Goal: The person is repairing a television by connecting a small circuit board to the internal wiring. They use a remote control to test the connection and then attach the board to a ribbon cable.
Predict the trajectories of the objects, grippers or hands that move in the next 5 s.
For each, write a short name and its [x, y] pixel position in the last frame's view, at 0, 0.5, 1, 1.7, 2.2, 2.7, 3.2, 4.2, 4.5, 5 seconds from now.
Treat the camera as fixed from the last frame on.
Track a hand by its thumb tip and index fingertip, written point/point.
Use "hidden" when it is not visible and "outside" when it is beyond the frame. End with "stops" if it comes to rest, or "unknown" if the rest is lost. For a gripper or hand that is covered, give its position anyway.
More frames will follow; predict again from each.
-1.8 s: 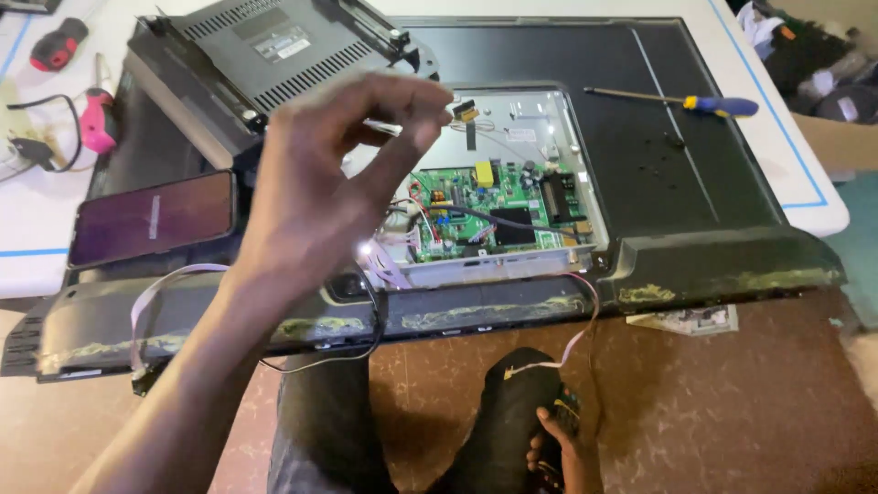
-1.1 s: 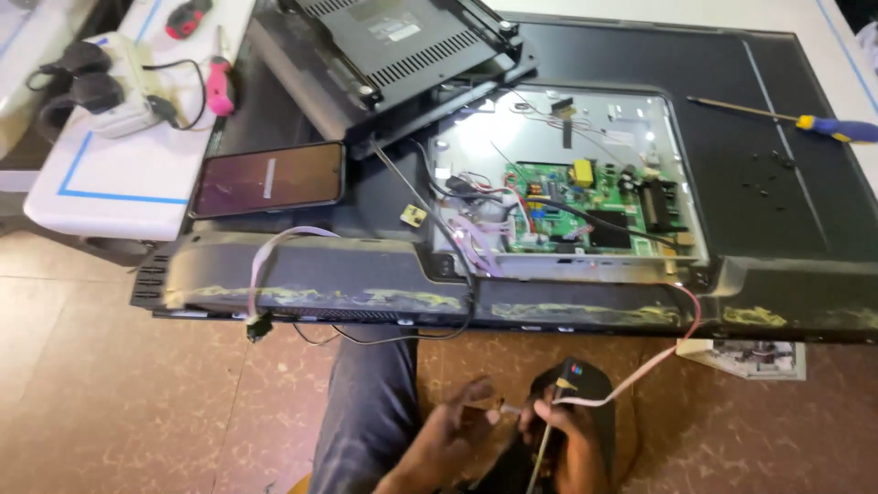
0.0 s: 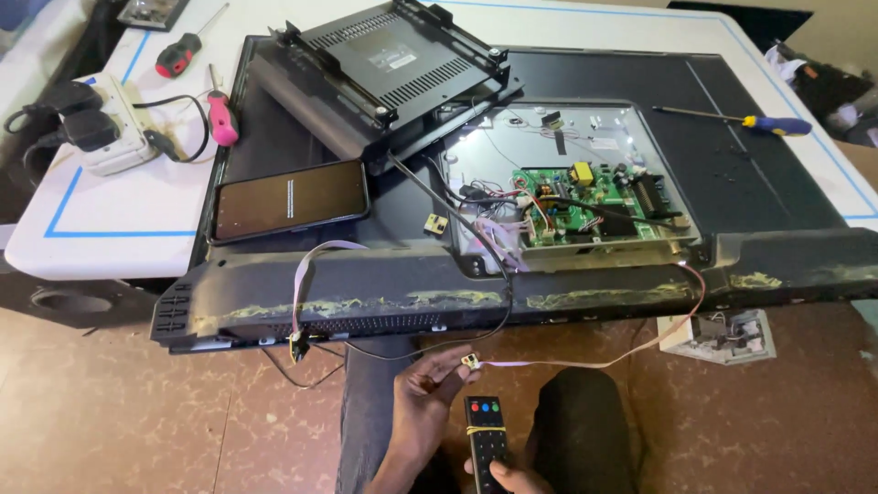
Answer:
black remote control: [488, 450] [486, 457] [479, 458] [479, 465] [494, 463] [506, 476] [500, 491] [488, 471] [486, 473] [486, 483]
right hand: [495, 460]/[472, 459] [488, 472]/[471, 453] [482, 485]/[461, 457] outside/[454, 452] [493, 464]/[468, 461] [499, 446]/[499, 386] [489, 434]/[470, 449] [484, 434]/[461, 449] stops

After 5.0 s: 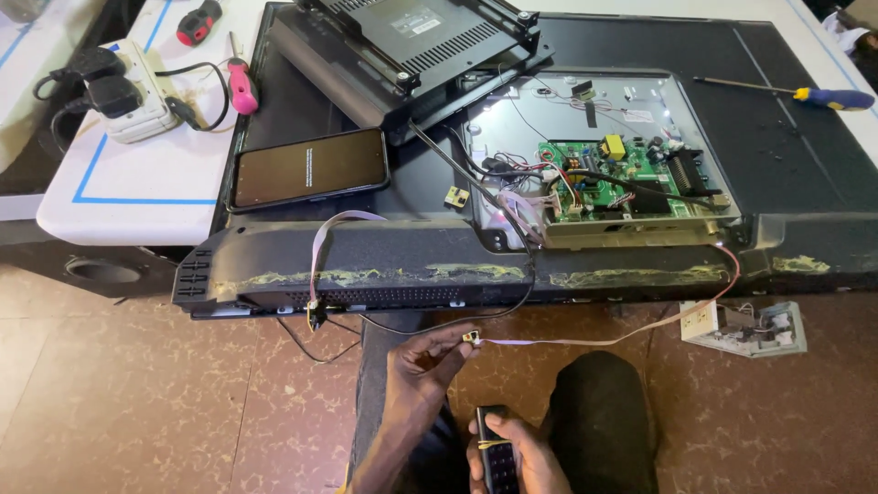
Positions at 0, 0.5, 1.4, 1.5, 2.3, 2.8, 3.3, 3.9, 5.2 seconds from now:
black remote control: [498, 460] [493, 462] [489, 464] [490, 464] [488, 464] [496, 464] [492, 464] [476, 427] [489, 451]

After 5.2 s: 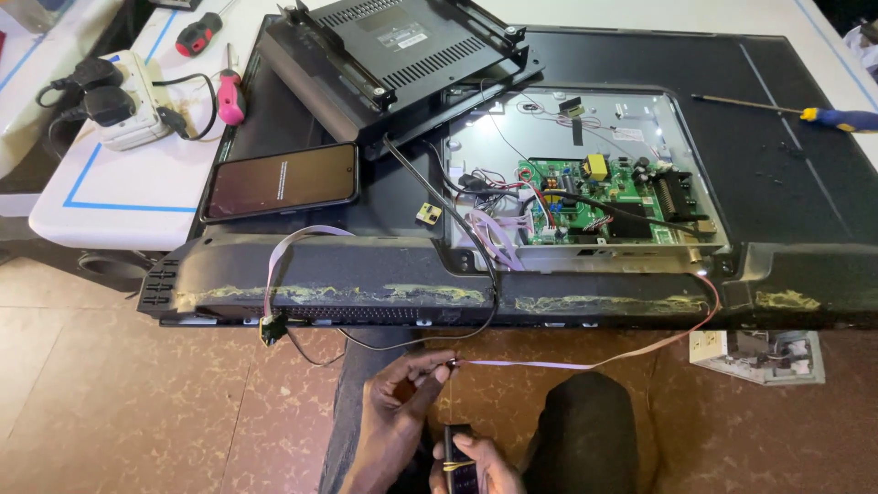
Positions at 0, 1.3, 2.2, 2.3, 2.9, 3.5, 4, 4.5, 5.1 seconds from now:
black remote control: [461, 471] [457, 475] [459, 475] [459, 475] [486, 463] [559, 428] [503, 305] [505, 281] [502, 289]
small circuit board on a ribbon cable: [451, 362] [451, 362] [455, 360] [454, 360] [458, 376] [489, 166] [495, 135] [479, 110] [482, 104]
left hand: [447, 369]/[454, 354] [447, 368]/[454, 355] [447, 368]/[455, 354] [446, 368]/[454, 354] [449, 381]/[464, 363] [488, 172]/[505, 140] [489, 142]/[514, 119] [477, 108]/[496, 95] [483, 110]/[497, 96]
right hand: [461, 436]/[433, 451] [452, 431]/[427, 451] [453, 426]/[429, 447] [453, 426]/[428, 446] [488, 417]/[457, 433] [550, 371]/[523, 370] [500, 170]/[469, 185] [495, 162]/[473, 188] [485, 163]/[473, 193]

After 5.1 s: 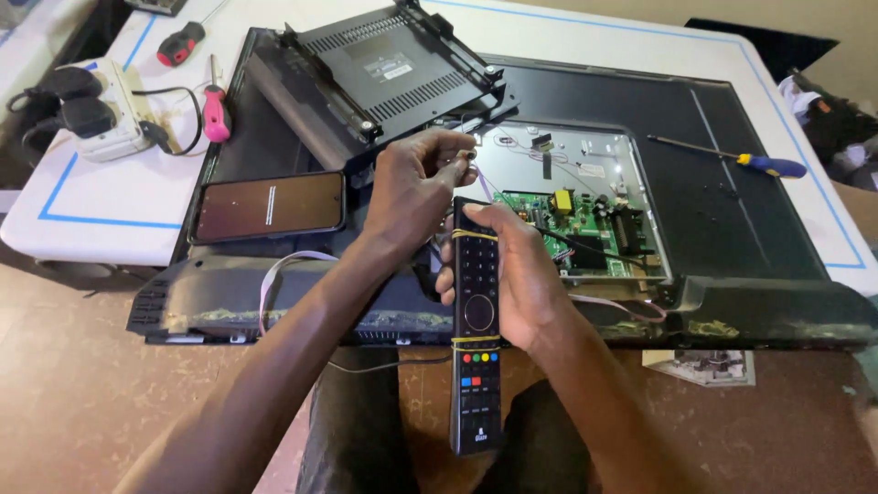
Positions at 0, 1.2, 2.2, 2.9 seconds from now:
left hand: [466, 160]/[478, 147] [451, 164]/[476, 166] [455, 166]/[476, 157] [449, 175]/[476, 162]

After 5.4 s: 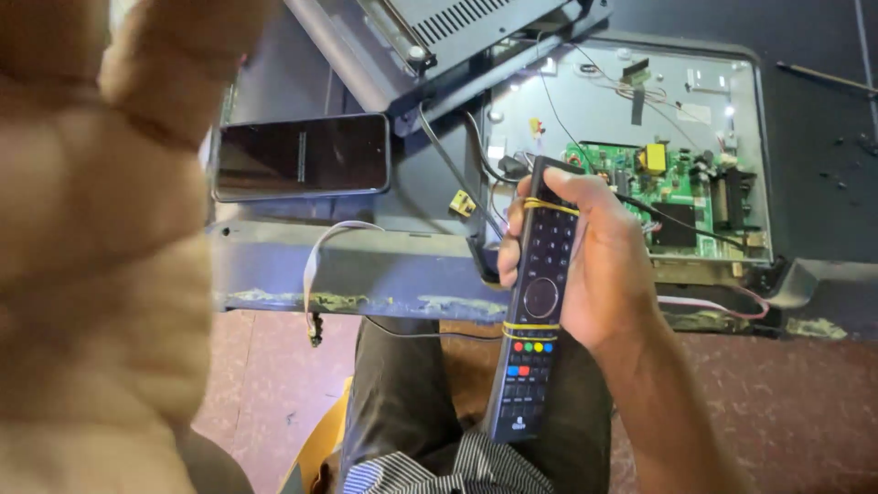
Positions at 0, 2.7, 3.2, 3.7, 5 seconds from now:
black remote control: [539, 299] hidden hidden [866, 285] [683, 97]
small circuit board on a ribbon cable: [536, 128] [536, 128] [536, 128] [536, 128] [543, 90]

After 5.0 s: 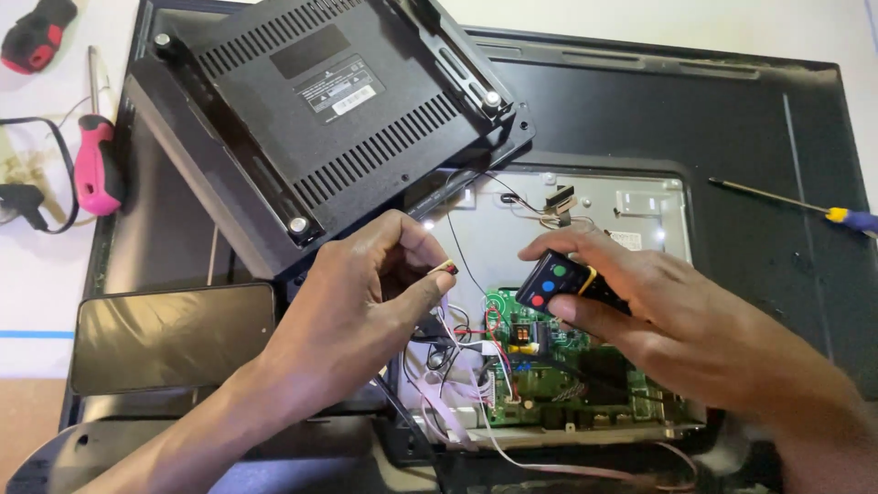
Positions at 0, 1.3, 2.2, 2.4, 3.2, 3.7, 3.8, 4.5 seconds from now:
black remote control: [593, 291] [612, 341] [635, 352] [632, 354] [615, 338] [616, 323] [635, 331] [617, 372]
left hand: [447, 275]/[446, 277] [442, 281]/[461, 245] [445, 282]/[460, 252] [442, 286]/[461, 255] [463, 298]/[469, 254] [464, 301]/[469, 255] [464, 299]/[468, 254] [465, 288]/[467, 237]
right hand: [550, 300]/[522, 265] [568, 319]/[520, 273] [609, 335]/[552, 313] [618, 335]/[571, 292] [594, 328]/[549, 279] [606, 323]/[575, 294] [614, 323]/[592, 316] [614, 372]/[590, 309]

